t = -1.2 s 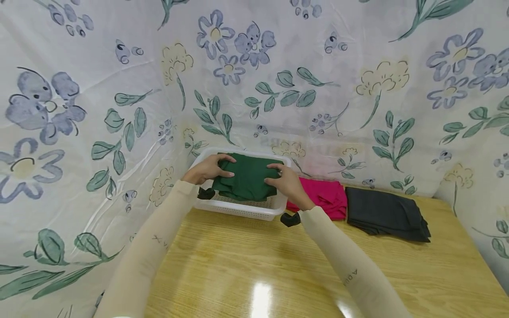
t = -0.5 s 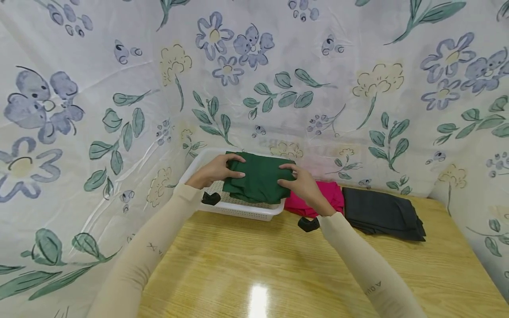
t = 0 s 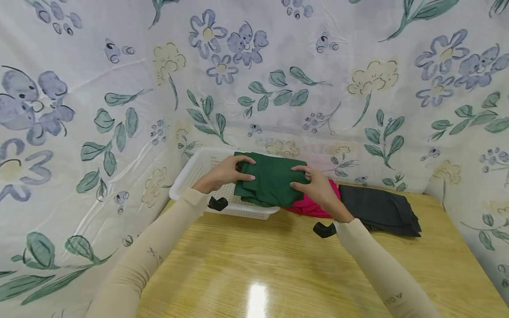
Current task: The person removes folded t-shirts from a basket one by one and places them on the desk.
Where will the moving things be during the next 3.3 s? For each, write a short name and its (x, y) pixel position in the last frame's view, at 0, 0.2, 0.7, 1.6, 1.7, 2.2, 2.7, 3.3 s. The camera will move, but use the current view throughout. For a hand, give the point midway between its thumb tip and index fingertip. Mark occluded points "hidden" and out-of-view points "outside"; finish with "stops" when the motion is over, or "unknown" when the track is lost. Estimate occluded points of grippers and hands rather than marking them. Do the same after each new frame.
folded green t-shirt: (270, 179) (277, 181) (291, 187) (317, 201) (320, 203) (332, 217) (340, 228) (342, 238)
left hand: (242, 170) (248, 172) (262, 177) (287, 191) (290, 194) (302, 206) (311, 218) (313, 229)
right hand: (278, 176) (284, 178) (299, 183) (325, 199) (328, 201) (339, 213) (346, 224) (348, 233)

